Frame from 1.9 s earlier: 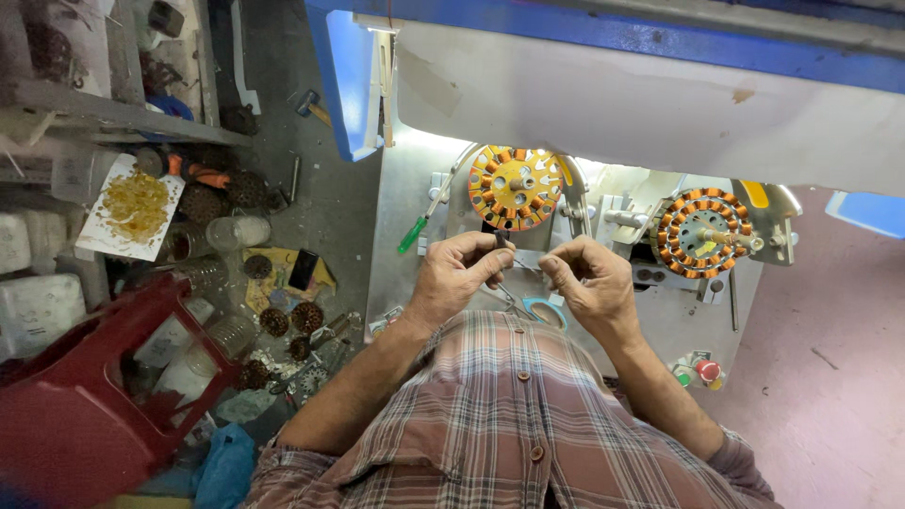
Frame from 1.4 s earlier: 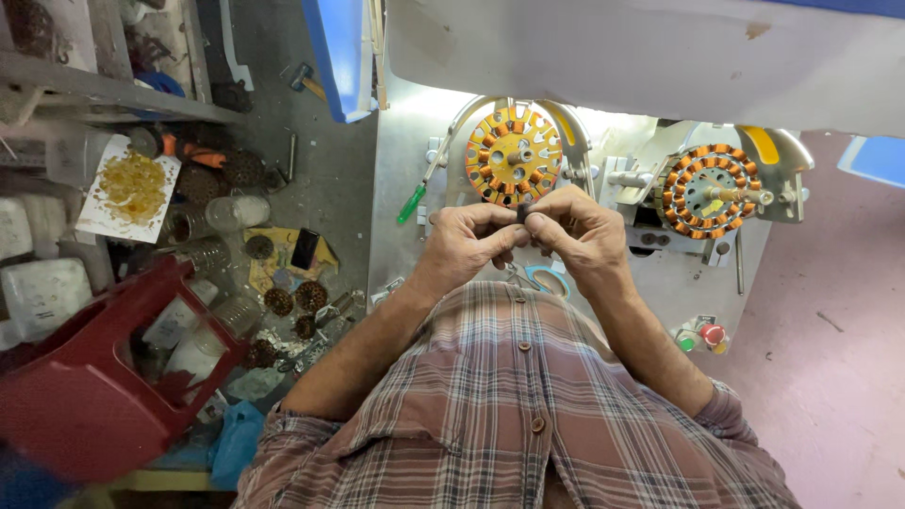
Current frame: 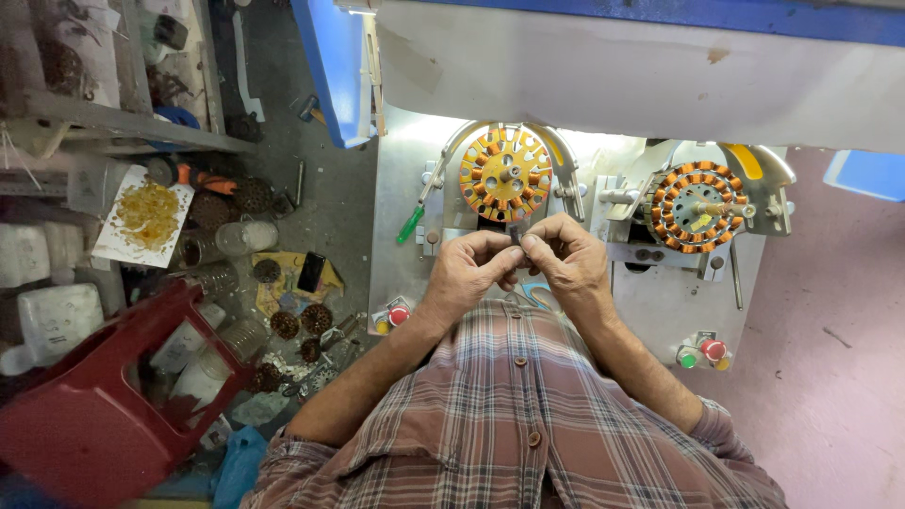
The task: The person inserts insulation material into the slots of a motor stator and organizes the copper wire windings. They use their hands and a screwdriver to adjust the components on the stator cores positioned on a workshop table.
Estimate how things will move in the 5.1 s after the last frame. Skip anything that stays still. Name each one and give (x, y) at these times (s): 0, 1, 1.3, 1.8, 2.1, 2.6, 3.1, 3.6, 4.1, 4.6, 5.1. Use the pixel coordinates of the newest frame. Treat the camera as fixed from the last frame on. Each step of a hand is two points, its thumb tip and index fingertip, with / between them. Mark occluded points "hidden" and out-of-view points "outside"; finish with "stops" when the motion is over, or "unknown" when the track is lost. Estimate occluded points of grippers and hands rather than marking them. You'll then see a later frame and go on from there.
left hand: (515, 252)/(520, 249) (515, 244)/(521, 242) (512, 242)/(518, 243) (512, 240)/(515, 244) (517, 240)/(516, 237) (528, 265)/(524, 228) (523, 255)/(500, 240) (518, 259)/(522, 242) (515, 256)/(519, 254) (515, 255)/(523, 254) (513, 261)/(515, 260)
right hand: (529, 240)/(529, 243) (536, 233)/(531, 238) (536, 236)/(528, 237) (538, 229)/(531, 232) (520, 246)/(527, 235) (533, 234)/(536, 229) (521, 244)/(543, 212) (522, 249)/(547, 204) (524, 246)/(525, 214) (530, 240)/(531, 239) (519, 249)/(522, 249)

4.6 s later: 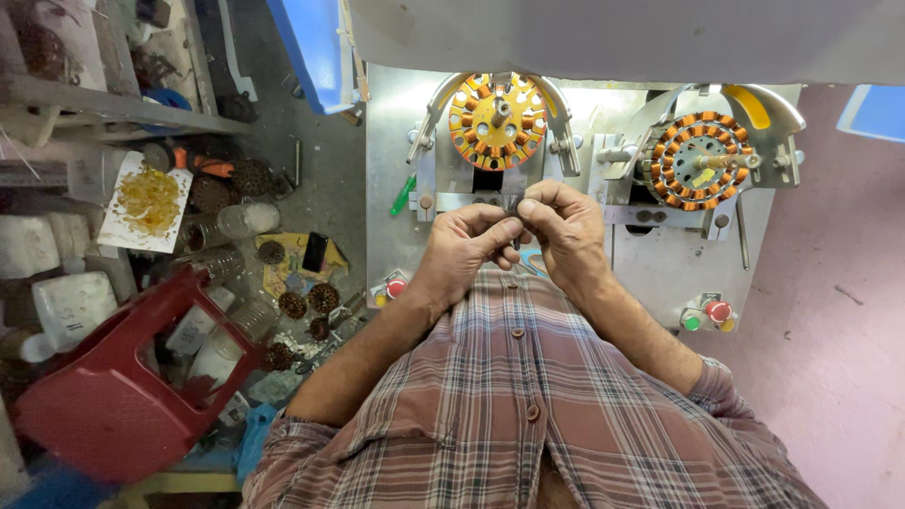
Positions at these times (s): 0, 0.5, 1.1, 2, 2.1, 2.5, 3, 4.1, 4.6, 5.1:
small gray insulation strips: (513, 206) (501, 207) (505, 206) (506, 206) (507, 205) (506, 203) (491, 195) (483, 189) (489, 185) (500, 185)
left hand: (512, 223)/(520, 223) (511, 230)/(513, 229) (512, 227)/(513, 225) (511, 225)/(515, 228) (510, 224)/(516, 225) (509, 222)/(517, 221) (499, 212)/(505, 211) (484, 205)/(493, 208) (491, 202)/(498, 205) (502, 202)/(507, 207)
right hand: (527, 207)/(528, 206) (515, 216)/(519, 216) (518, 210)/(521, 208) (520, 208)/(524, 210) (523, 205)/(525, 209) (527, 204)/(525, 207) (523, 202)/(518, 186) (517, 206)/(520, 177) (517, 207)/(523, 179) (527, 210)/(534, 183)

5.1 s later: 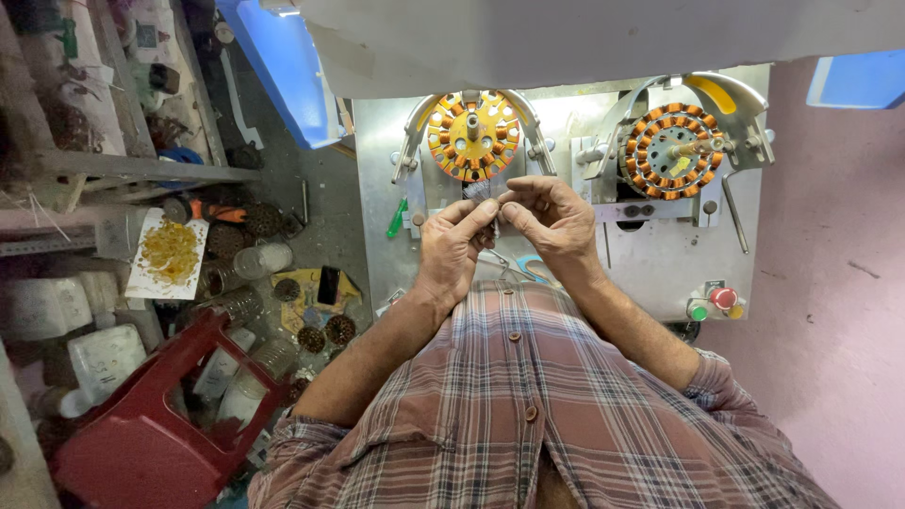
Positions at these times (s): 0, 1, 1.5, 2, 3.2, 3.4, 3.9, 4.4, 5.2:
right hand: (511, 211)/(515, 185) (504, 214)/(508, 187) (502, 212)/(508, 188) (501, 214)/(507, 191) (513, 198)/(503, 196) stops

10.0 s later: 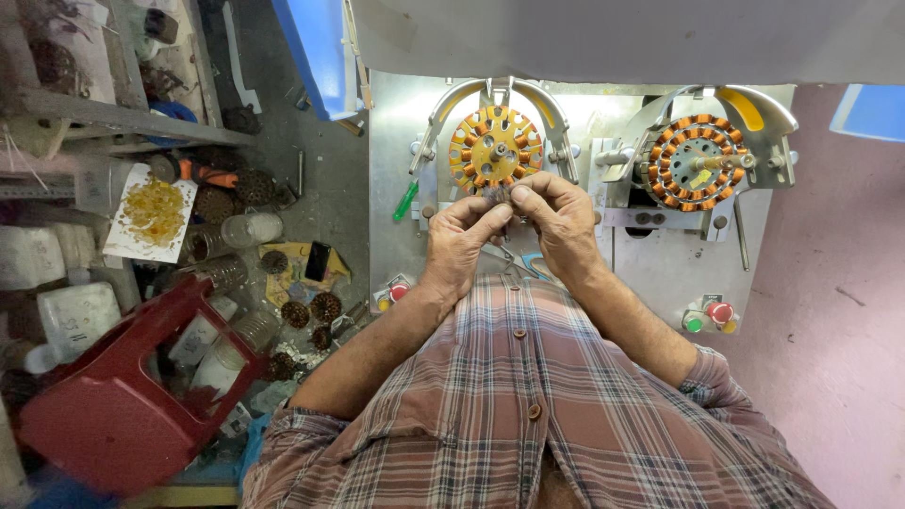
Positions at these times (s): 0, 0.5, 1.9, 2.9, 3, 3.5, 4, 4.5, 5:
right hand: (522, 194)/(516, 193) (520, 198)/(516, 195) (520, 206)/(522, 185) stops

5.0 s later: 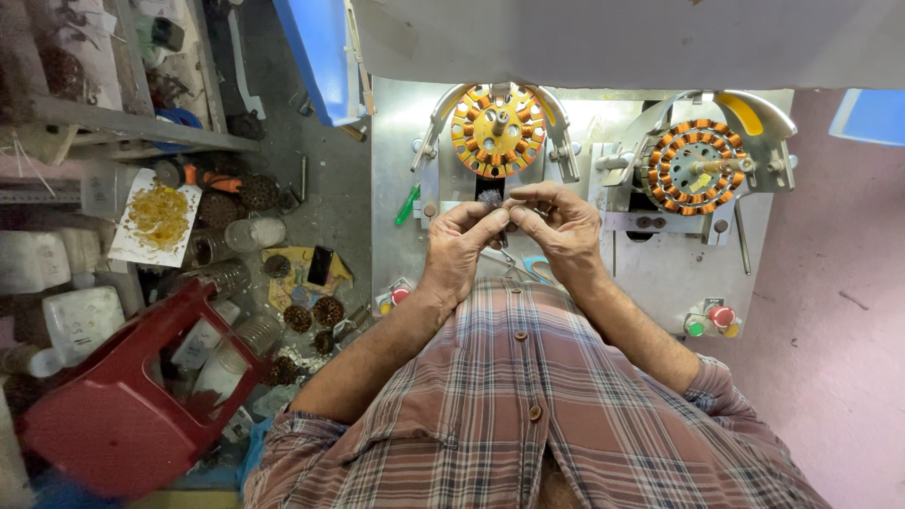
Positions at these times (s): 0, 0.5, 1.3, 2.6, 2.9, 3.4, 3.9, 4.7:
small gray insulation strips: (492, 198) (497, 198) (492, 196) (507, 196) (512, 198) (521, 198) stops
left hand: (498, 216)/(502, 210) (504, 218)/(509, 214) (500, 213)/(503, 210) (511, 216)/(516, 216) (515, 217)/(519, 218) (523, 218)/(527, 221) (525, 216)/(531, 216) (521, 211)/(527, 208)
right hand: (518, 213)/(520, 195) (519, 201)/(516, 203) (521, 202)/(517, 196) (532, 204)/(526, 203) (533, 207)/(527, 204) (541, 207)/(537, 211) (541, 199)/(535, 203) (548, 198)/(541, 197)

